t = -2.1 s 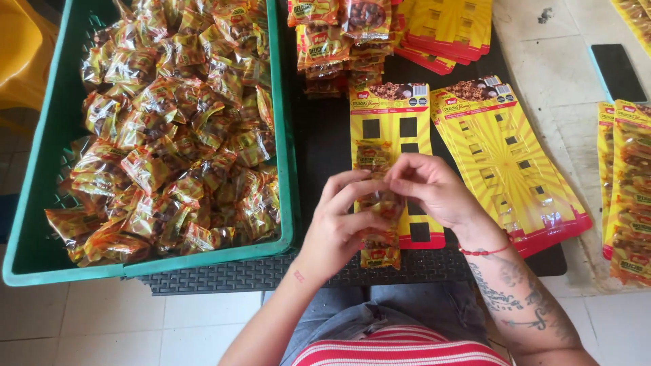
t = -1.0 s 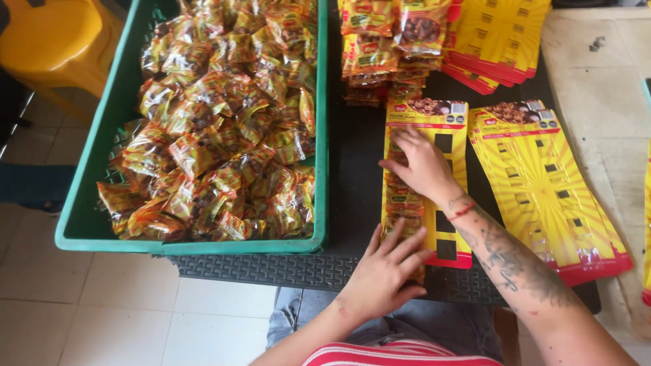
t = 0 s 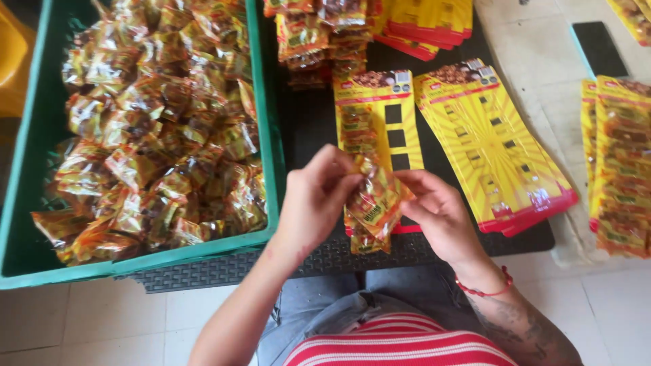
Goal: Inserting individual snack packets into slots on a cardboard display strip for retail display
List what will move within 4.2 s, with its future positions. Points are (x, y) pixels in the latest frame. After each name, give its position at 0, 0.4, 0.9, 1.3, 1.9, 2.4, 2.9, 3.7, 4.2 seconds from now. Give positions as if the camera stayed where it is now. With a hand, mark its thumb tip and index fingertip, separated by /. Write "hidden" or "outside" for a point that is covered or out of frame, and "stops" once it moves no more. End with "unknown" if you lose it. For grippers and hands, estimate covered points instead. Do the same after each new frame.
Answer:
orange snack packet: (376, 200) (414, 240) (408, 227) (412, 237) stops
orange snack packet: hidden hidden hidden (207, 65) (220, 48) (390, 203) (436, 208) (405, 203) (405, 203)
left hand: (365, 178)/(359, 175) (407, 224)/(403, 224) (348, 172)/(349, 172) (215, 86)/(195, 72) (213, 63)/(223, 43) (396, 224)/(383, 175) (378, 201)/(383, 193) (205, 148)/(204, 145) (224, 98)/(219, 96)
right hand: (397, 204)/(392, 176) (425, 217)/(423, 215) (391, 230)/(388, 216) (391, 243)/(400, 209) (393, 231)/(394, 215) (389, 221)/(397, 189) (453, 183)/(451, 186) (407, 176)/(399, 174) (391, 221)/(397, 180)

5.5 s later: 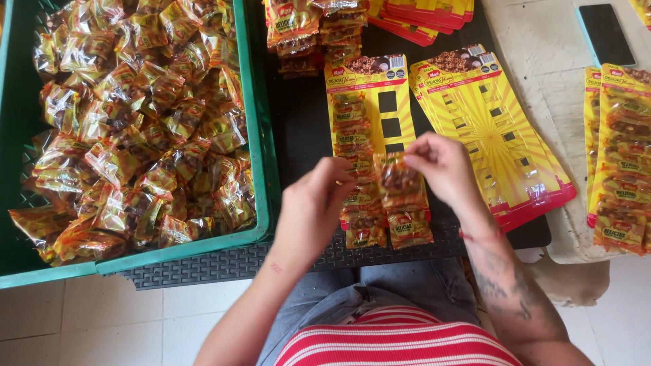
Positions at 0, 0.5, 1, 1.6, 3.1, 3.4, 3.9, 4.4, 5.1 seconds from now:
orange snack packet: (398, 181) (396, 159) (389, 164) stops
orange snack packet: hidden hidden (140, 36) (288, 139) (391, 137) stops
orange snack packet: hidden hidden hidden hidden hidden (194, 67) (365, 178) (380, 209) (386, 109)
left hand: (350, 184)/(350, 170) (187, 104)/(173, 92) (138, 78)/(152, 73) (263, 114)/(244, 120) (216, 117)/(189, 101) (195, 97)/(202, 90) (344, 194)/(328, 154) (382, 208)/(369, 189) (358, 212)/(354, 202)
right hand: (406, 159)/(408, 156) (400, 141)/(408, 115) (385, 171)/(387, 137) (366, 190)/(357, 148) (372, 146)/(370, 110) (376, 152)/(373, 137) (388, 181)/(417, 151) (383, 199)/(380, 198) (395, 83)/(399, 76)

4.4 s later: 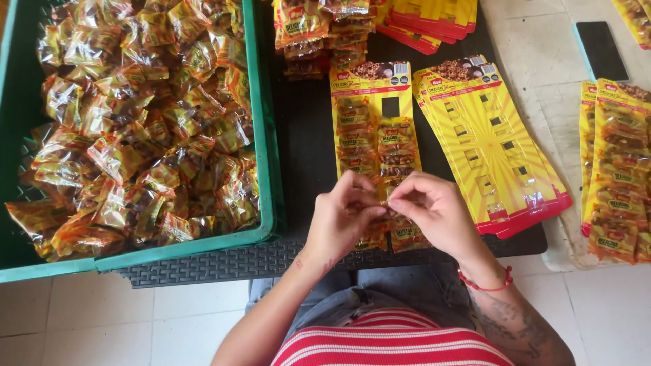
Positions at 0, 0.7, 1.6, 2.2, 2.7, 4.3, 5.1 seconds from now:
yellow cardboard display strip: (376, 142) (376, 147) (394, 138) outside (641, 177) stops
yellow cardboard display strip: (489, 142) (489, 142) (489, 142) (489, 142) (477, 143) hidden (382, 171)
stack of empty yellow display strips: (487, 146) (487, 146) (487, 146) (487, 146) (487, 146) (486, 118) (486, 116)
orange snack packet: (352, 112) (352, 112) (359, 109) (638, 123) (644, 128) (644, 128) hidden
orange snack packet: (409, 237) (409, 237) (416, 242) outside outside outside hidden
orange snack packet: (405, 200) (405, 200) (405, 204) outside outside outside hidden
orange snack packet: (395, 168) (395, 168) (402, 165) outside outside outside hidden
orange snack packet: (397, 139) (397, 139) (398, 132) outside outside outside hidden
orange snack packet: (387, 211) (392, 114) (395, 101) outside outside outside hidden
left hand: (388, 211)/(376, 191) (363, 214)/(360, 204) (383, 236)/(378, 210) (378, 232)/(379, 221) (380, 230)/(380, 228) (447, 116)/(428, 72) (236, 83)/(241, 83)
right hand: (389, 202)/(386, 201) (401, 89)/(406, 81) (405, 183)/(415, 153) outside (471, 89)/(498, 78) outside (406, 98)/(422, 70)

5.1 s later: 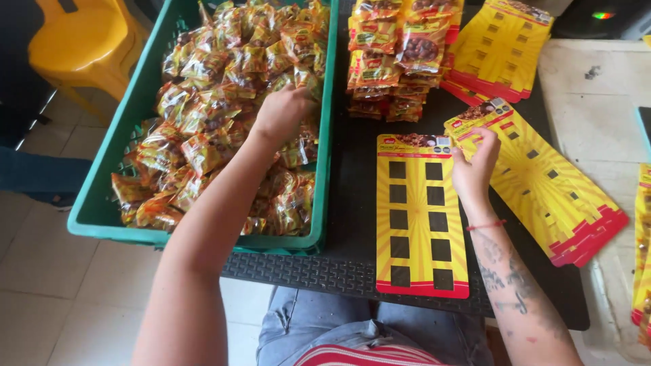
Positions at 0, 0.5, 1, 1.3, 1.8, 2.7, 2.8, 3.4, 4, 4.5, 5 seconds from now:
yellow cardboard display strip: (419, 213) (415, 196) stops
orange snack packet: (305, 91) (382, 202) (438, 245) (397, 283) (401, 264) (396, 274) stops
orange snack packet: hidden hidden hidden hidden hidden (354, 185) (383, 239) (405, 260) (395, 227) (395, 239) (395, 239)
orange snack packet: hidden hidden hidden hidden hidden hidden hidden hidden hidden (294, 140) (326, 145)
left hand: (303, 113)/(308, 114) (375, 224)/(379, 222) (410, 258)/(407, 237) (405, 267)/(400, 265) (388, 239)/(385, 238) (351, 150)/(353, 137) (399, 215)/(390, 179) (398, 245)/(404, 242) (368, 192)/(370, 190) (301, 174)/(297, 145) (312, 131)/(304, 118)
right hand: (453, 151)/(473, 128) (404, 202)/(392, 193) (451, 238)/(464, 231) (405, 268)/(419, 255) (416, 242)/(421, 235) (399, 241)/(400, 209) (393, 241)/(392, 216) (408, 250)/(410, 243) (378, 238)/(372, 223) (375, 252)/(386, 218) (392, 236)/(392, 209)

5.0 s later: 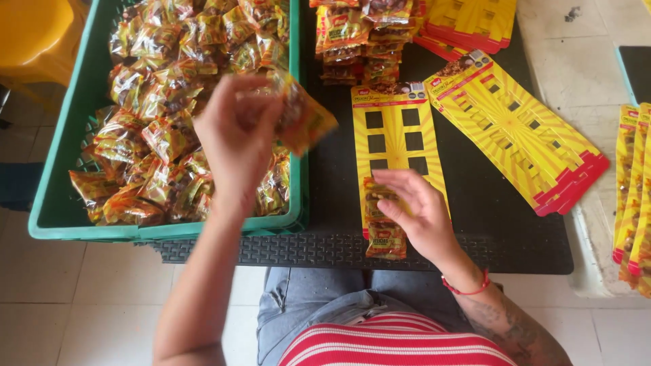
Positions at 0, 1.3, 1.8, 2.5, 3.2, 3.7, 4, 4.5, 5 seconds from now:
orange snack packet: (298, 114) (380, 173) (373, 176) stops
orange snack packet: hidden hidden (263, 81) (369, 140) (396, 159) (373, 149) stops
orange snack packet: hidden hidden hidden hidden hidden hidden (254, 105) (277, 85) (459, 142)
left hand: (282, 100)/(270, 86) (359, 160)/(357, 155) (257, 103)/(264, 87) (378, 149)/(358, 135) (362, 164)/(365, 161) (379, 216)/(382, 213) (263, 125)/(247, 104) (252, 56)/(251, 43) (385, 184)/(370, 168)
right hand: (378, 204)/(377, 176) (388, 146)/(388, 138) (357, 196)/(361, 153) (388, 172)/(389, 131) (392, 138)/(395, 133) (372, 127)/(366, 118) (353, 155)/(353, 137) (362, 166)/(358, 150) (472, 129)/(476, 127)

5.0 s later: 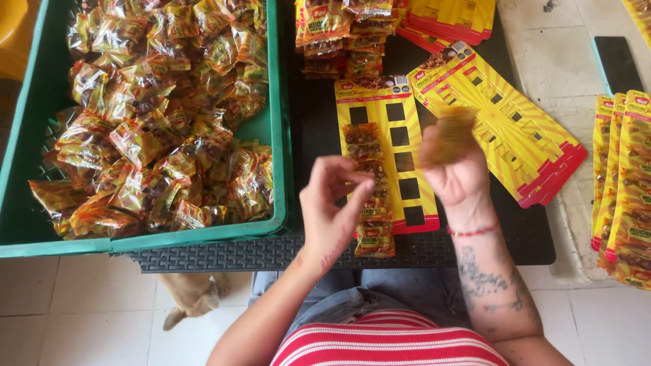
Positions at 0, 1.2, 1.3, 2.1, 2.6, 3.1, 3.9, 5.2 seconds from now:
orange snack packet: (448, 137) (375, 118) (368, 123) (358, 123) stops
orange snack packet: hidden hidden hidden hidden (238, 101) (221, 86) (399, 263) (400, 233)
left hand: (375, 184)/(359, 167) (374, 226)/(377, 214) (383, 237)/(385, 202) (392, 253)/(392, 209) (213, 123)/(242, 113) (214, 99)/(212, 99) (389, 245)/(390, 243) (209, 128)/(212, 132)
right hand: (461, 123)/(464, 122) (364, 89)/(363, 89) (362, 95)/(356, 93) (353, 94)/(349, 94) (393, 185)/(417, 142) (398, 213)/(418, 187) (411, 246)/(406, 241) (396, 243)/(399, 236)

